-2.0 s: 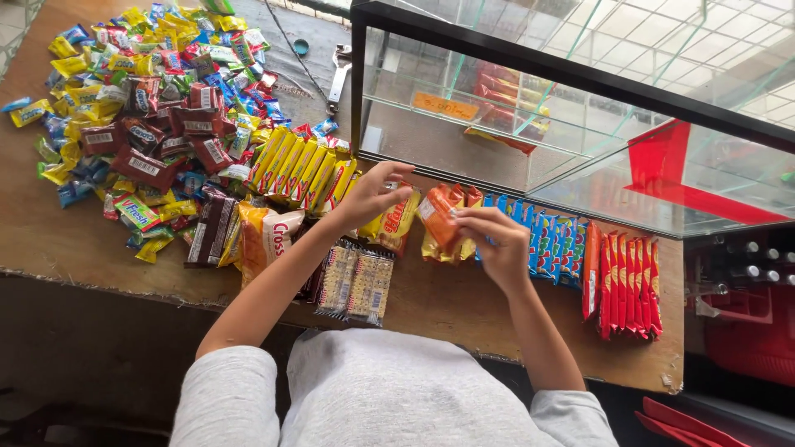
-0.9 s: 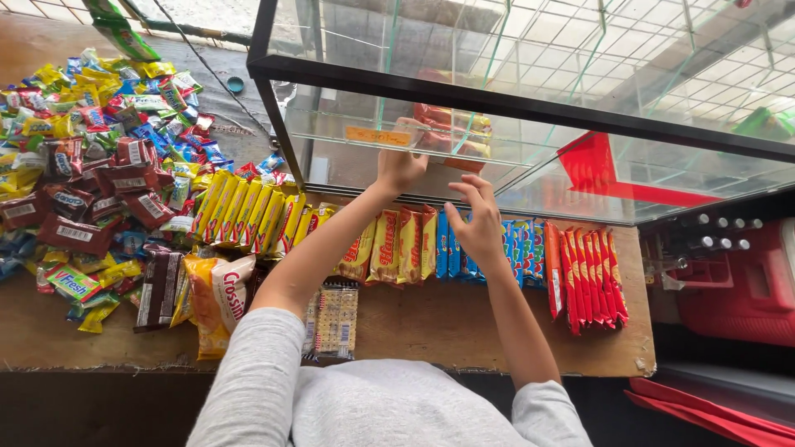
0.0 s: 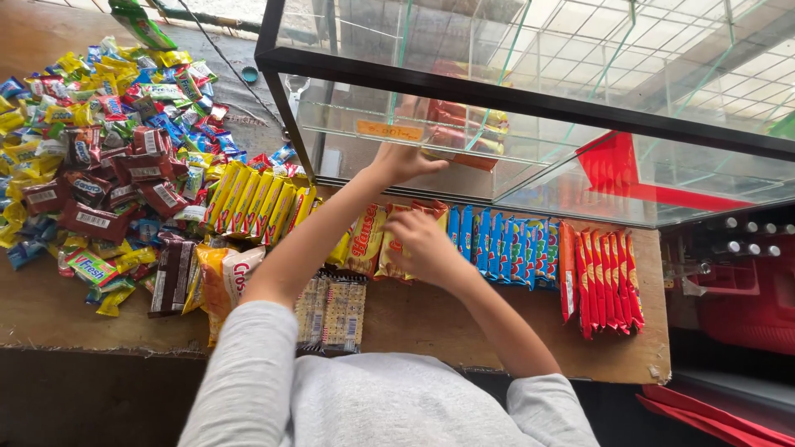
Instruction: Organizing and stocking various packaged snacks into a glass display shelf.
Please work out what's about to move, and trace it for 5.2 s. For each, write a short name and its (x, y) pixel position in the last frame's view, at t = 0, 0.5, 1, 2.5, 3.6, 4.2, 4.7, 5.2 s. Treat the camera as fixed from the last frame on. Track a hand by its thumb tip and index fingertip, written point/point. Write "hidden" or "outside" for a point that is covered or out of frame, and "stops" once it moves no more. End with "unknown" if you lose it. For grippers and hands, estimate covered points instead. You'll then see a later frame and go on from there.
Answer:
yellow-orange Hansel biscuit pack: (365, 237) (365, 257) (396, 250) (443, 195) stops
yellow-orange Hansel biscuit pack: (393, 248) (393, 248) (393, 248) (393, 248) (395, 253) (411, 244) (359, 254) (346, 223)
yellow-orange Hansel biscuit pack: (414, 262) (414, 262) (414, 262) (414, 262) (422, 272) (427, 260) (422, 315) (444, 232)
left hand: (446, 163)/(426, 94) (358, 226)/(358, 206) (388, 269)/(383, 235) (352, 254)/(352, 243) (392, 258)/(407, 247) (417, 273)/(411, 257) (414, 285)/(378, 246) (378, 253)/(360, 228)
right hand: (386, 253)/(383, 228) (356, 286)/(355, 212) (422, 232)/(427, 206) (426, 218)/(423, 205) (446, 244)/(434, 226) (428, 267)/(427, 248) (438, 288)/(451, 286) (462, 218)/(464, 211)

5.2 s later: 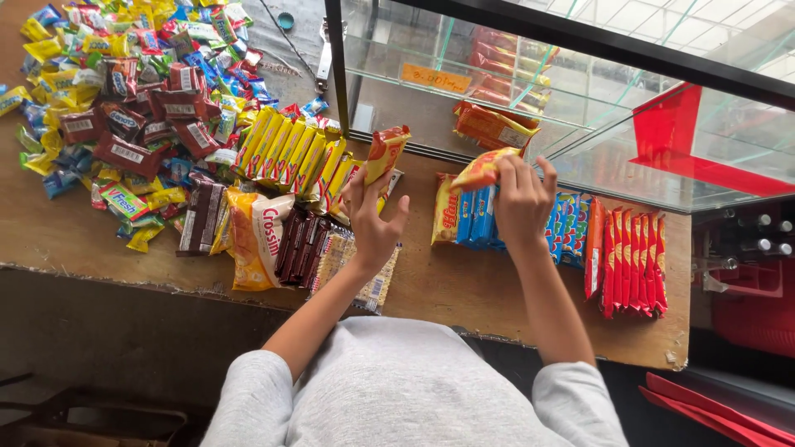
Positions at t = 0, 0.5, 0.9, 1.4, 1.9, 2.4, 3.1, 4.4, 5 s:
yellow-orange Hansel biscuit pack: (384, 156) (390, 155) (387, 152) (389, 154) (429, 138) (462, 150) (480, 128) (492, 144) (492, 144)
yellow-orange Hansel biscuit pack: (486, 169) (483, 122) (480, 124) (489, 124) (490, 124) (492, 114) hidden (492, 131) (492, 131)
yellow-orange Hansel biscuit pack: (445, 210) (445, 210) (445, 210) (445, 210) (445, 210) (445, 210) (445, 210) (444, 201) (406, 204)
left hand: (409, 201)/(392, 175) (409, 200)/(400, 171) (408, 197)/(397, 167) (413, 200)/(400, 169) (426, 177)/(436, 158) (480, 161)/(469, 145) (458, 141)/(463, 102) (441, 171)/(455, 138) (399, 210)/(397, 186)
right hand: (497, 171)/(500, 163) (491, 113)/(493, 99) (479, 144)/(458, 124) (491, 136)/(479, 119) (511, 145)/(484, 114) (501, 140)/(498, 114) (502, 140)/(490, 119) (434, 246)/(438, 186) (412, 253)/(417, 159)

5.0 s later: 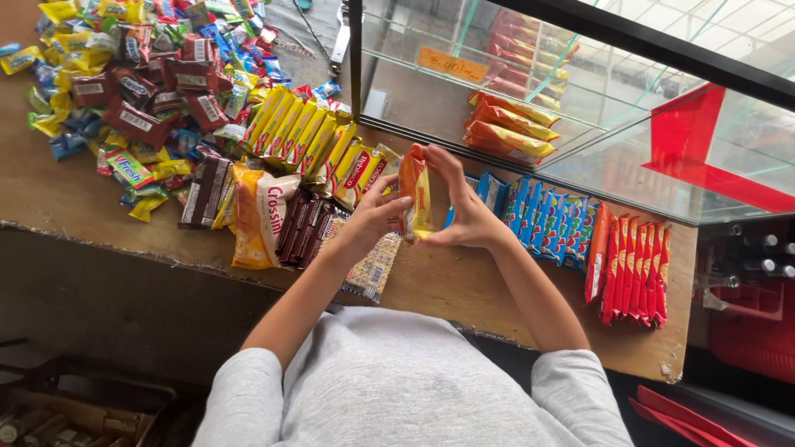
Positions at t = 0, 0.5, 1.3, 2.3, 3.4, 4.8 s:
yellow-orange Hansel biscuit pack: (415, 192) (441, 161) (503, 146) stops
yellow Rebisco cracker pack: (379, 174) (379, 174) (379, 174) (379, 174) (347, 159) (398, 190)
yellow Rebisco cracker pack: (355, 173) (355, 173) (355, 173) (355, 173) (339, 154) (363, 168)
left hand: (407, 199)/(407, 176) (402, 189)/(389, 170) (336, 188)/(332, 172) (240, 179)/(239, 169) (313, 190)/(326, 178) (339, 172)/(346, 167)
right hand: (417, 243)/(430, 149) (463, 174)/(464, 153) (533, 132)/(539, 113) (386, 190)/(405, 169) (354, 201)/(353, 168) (407, 194)/(404, 179)

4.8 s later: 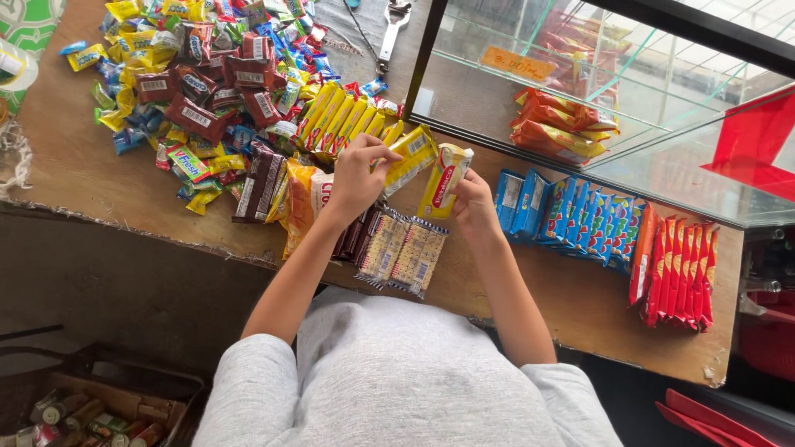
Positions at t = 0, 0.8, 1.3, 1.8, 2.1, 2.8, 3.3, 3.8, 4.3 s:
yellow Rebisco cracker pack: (445, 181) (485, 204) (461, 202) (450, 208) (441, 223) (412, 197) (422, 212) (460, 132) hidden
yellow Rebisco cracker pack: (407, 159) (417, 190) (413, 198) (402, 199) (400, 216) (393, 197) (408, 219) (450, 141) hidden
left hand: (390, 162)/(397, 157) (418, 198)/(446, 200) (418, 197)/(435, 179) (389, 235)/(430, 159) (455, 281)/(391, 158) (404, 184)/(420, 165) (407, 161)/(429, 166) (405, 168)/(393, 144) (341, 164)/(336, 142)
right hand: (453, 186)/(449, 171) (501, 196)/(476, 180) (472, 208)/(475, 181) (480, 203)/(485, 204) (473, 205)/(464, 212) (417, 239)/(440, 200) (437, 223)/(462, 199) (460, 143)/(461, 123) (432, 13)/outside

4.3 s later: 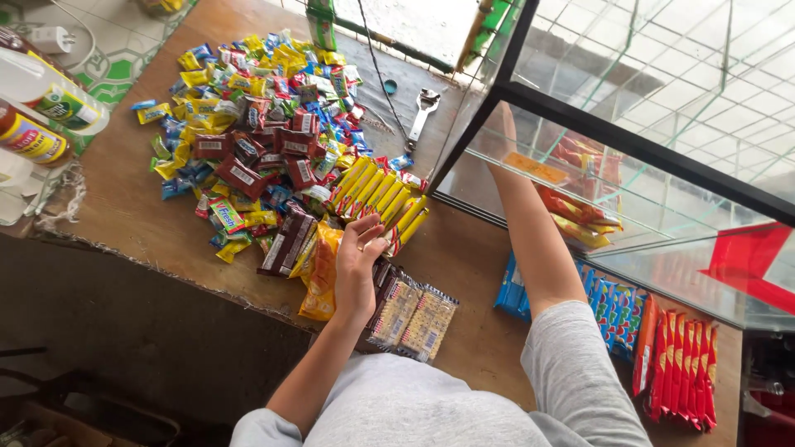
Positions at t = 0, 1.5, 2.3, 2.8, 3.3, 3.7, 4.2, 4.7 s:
bunch of yellow Rebisco cracker packs: (406, 221) (412, 214) (476, 261) (504, 265) (500, 268) (508, 194) (494, 132) (490, 134)
left hand: (382, 241)/(379, 219) (403, 229)/(406, 213) (456, 264)/(464, 259) (514, 317)/(496, 287) (488, 288)/(493, 271) (499, 233)/(507, 209) (487, 160)/(490, 146) (485, 151)/(494, 122)
right hand: (468, 115)/(471, 103) (473, 189)/(491, 161) (488, 265)/(473, 249) (528, 275)/(499, 260) (520, 265)/(497, 254) (516, 199)/(506, 183) (502, 152)/(499, 146) (476, 163)/(500, 118)

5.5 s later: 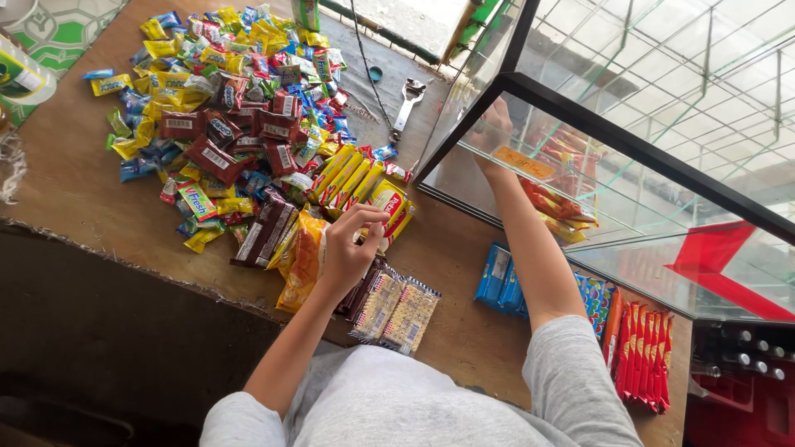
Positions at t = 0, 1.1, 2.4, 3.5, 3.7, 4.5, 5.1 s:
yellow Rebisco cracker pack: (385, 205) (391, 219) (374, 243) (355, 250) (356, 251) (354, 242) (415, 247)
yellow Rebisco cracker pack: (400, 221) (400, 221) (400, 221) (400, 221) (400, 221) (396, 209) (456, 251)
left hand: (380, 222)/(389, 216) (386, 207)/(380, 192) (370, 245)/(362, 238) (351, 253)/(343, 245) (353, 255)/(344, 248) (348, 246)/(339, 238) (416, 248)/(407, 240)
right hand: (465, 115)/(473, 101) (421, 210)/(432, 191) (469, 114)/(478, 106) (463, 117)/(478, 98) (461, 111)/(463, 105) (382, 224)/(410, 200) (447, 260)/(468, 240)

